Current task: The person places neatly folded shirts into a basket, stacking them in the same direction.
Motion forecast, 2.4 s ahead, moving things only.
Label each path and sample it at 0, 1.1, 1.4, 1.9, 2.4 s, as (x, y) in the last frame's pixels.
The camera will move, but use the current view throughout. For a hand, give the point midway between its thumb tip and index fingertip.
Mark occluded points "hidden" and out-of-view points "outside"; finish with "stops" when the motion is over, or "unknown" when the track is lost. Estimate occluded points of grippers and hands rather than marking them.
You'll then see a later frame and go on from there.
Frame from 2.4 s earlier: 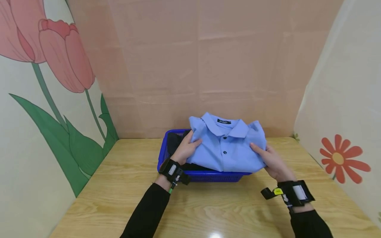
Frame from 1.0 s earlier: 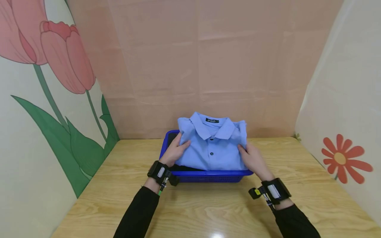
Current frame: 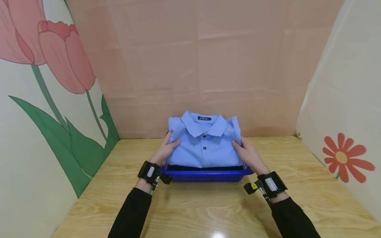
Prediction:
folded light blue collared shirt: (204, 141) (203, 150) stops
left hand: (188, 133) (185, 137) (195, 145) (194, 148) unknown
right hand: (243, 139) (242, 142) (233, 145) (233, 148) unknown

